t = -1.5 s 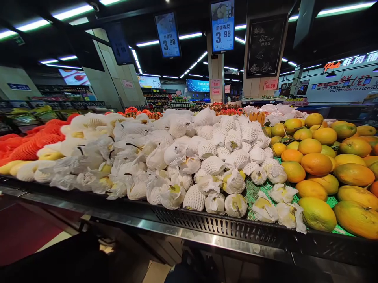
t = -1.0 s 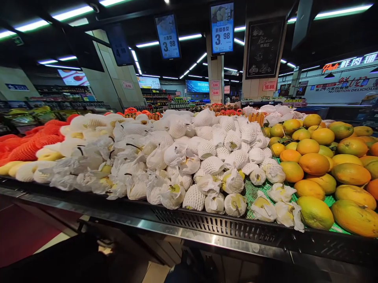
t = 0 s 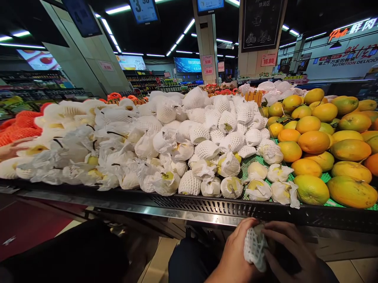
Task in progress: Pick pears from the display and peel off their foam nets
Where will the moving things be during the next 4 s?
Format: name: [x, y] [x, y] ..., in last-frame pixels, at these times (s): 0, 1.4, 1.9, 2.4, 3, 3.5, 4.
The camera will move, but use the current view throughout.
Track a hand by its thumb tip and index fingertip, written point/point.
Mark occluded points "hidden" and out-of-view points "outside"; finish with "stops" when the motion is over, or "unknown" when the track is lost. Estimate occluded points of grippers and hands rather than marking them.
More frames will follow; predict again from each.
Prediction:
pear wrapped in white paper: [260, 246] [260, 247] [259, 247] [260, 247] [259, 250] [259, 250] [259, 256]
white foam net: [254, 248] [253, 252] [253, 254] [253, 252] [251, 254] [251, 255] [253, 257]
left hand: [264, 262]/[259, 224] [253, 252]/[254, 226] [251, 250]/[254, 225] [259, 257]/[254, 223] [260, 264]/[257, 228] [260, 269]/[258, 230] outside/[264, 237]
right hand: [269, 246]/[264, 233] [276, 271]/[264, 264] [273, 263]/[262, 254] [272, 253]/[266, 254] [278, 257]/[263, 242] [273, 270]/[265, 245] [279, 257]/[255, 242]

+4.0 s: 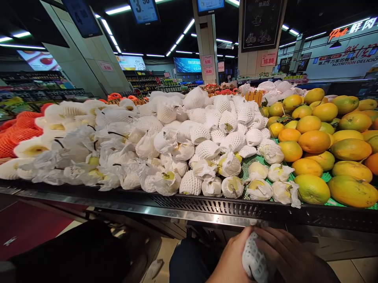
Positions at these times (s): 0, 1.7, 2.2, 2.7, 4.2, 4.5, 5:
pear wrapped in white paper: [260, 255] [321, 237] [315, 236] [316, 236] [350, 213] [313, 145] [259, 143]
white foam net: [254, 257] hidden hidden hidden [255, 242] hidden hidden
left hand: outside/[265, 237] outside/[304, 232] [321, 282]/[301, 222] [314, 276]/[302, 222] [244, 235]/[251, 229] [247, 159]/[246, 154] [252, 167]/[249, 158]

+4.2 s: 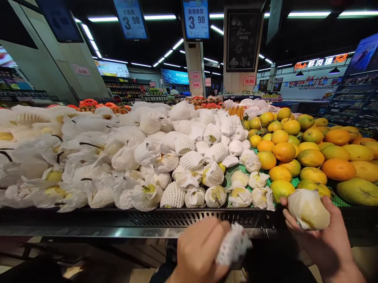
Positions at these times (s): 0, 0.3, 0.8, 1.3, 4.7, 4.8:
pear wrapped in white paper: [308, 209] [279, 154] [240, 153] [242, 154] hidden hidden
left hand: [224, 240]/[230, 234] [229, 168]/[228, 163] [233, 175]/[231, 167] [249, 189]/[234, 177] [191, 215]/[193, 204] [198, 204]/[198, 191]
right hand: [317, 194]/[297, 193] [266, 158]/[266, 151] [237, 162]/[234, 148] [240, 161]/[237, 149] [246, 144]/[245, 150] [246, 144]/[246, 150]

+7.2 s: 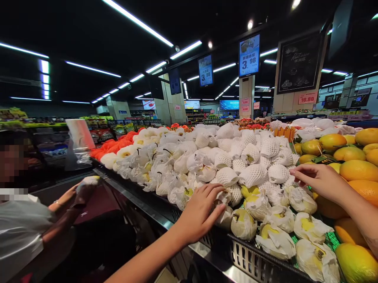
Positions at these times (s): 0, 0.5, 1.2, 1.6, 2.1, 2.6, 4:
pear wrapped in white paper: [253, 175] [253, 175] [253, 175] [253, 175] [253, 175] [253, 175] [281, 178]
white foam net: [253, 175] [253, 175] [253, 175] [253, 175] [253, 175] [253, 175] [281, 178]
pear in crumpled white paper: [222, 195] [222, 195] [219, 194] [208, 186] [205, 184] [206, 179] [207, 182]
left hand: [225, 206]/[226, 191] [244, 239]/[242, 225] [223, 201]/[216, 186] [215, 184]/[206, 181] [201, 177]/[198, 173] [210, 182]/[200, 171] [275, 191]/[283, 165]
right hand: [291, 173]/[291, 178] [290, 173]/[292, 179] [290, 173]/[291, 178] [291, 173]/[290, 178] [290, 173]/[290, 179] [291, 174]/[291, 180] [297, 169]/[290, 167]

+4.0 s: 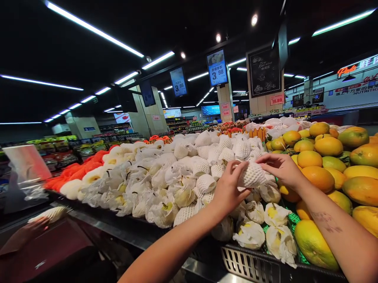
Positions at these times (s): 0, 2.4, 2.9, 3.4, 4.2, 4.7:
pear wrapped in white paper: [251, 175] [276, 153] [260, 161] [265, 164] [239, 182] [236, 186]
right hand: [257, 166]/[255, 164] [278, 145]/[268, 147] [256, 168]/[257, 164] [259, 171]/[264, 161] [238, 189]/[236, 175] [243, 195]/[231, 177]

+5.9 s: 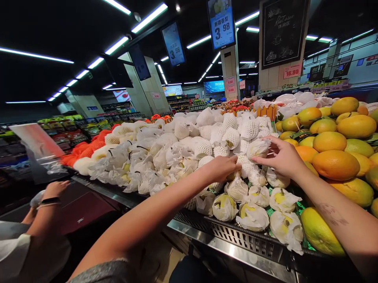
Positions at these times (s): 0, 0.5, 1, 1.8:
pear wrapped in white paper: [258, 150] [250, 163] [243, 172] [243, 172]
left hand: [228, 170]/[238, 169] [255, 175]/[254, 151] [245, 177]/[246, 166] [217, 171]/[212, 157]
right hand: [252, 159]/[257, 144] [250, 174]/[250, 149] [251, 165]/[249, 150] [255, 158]/[253, 150]

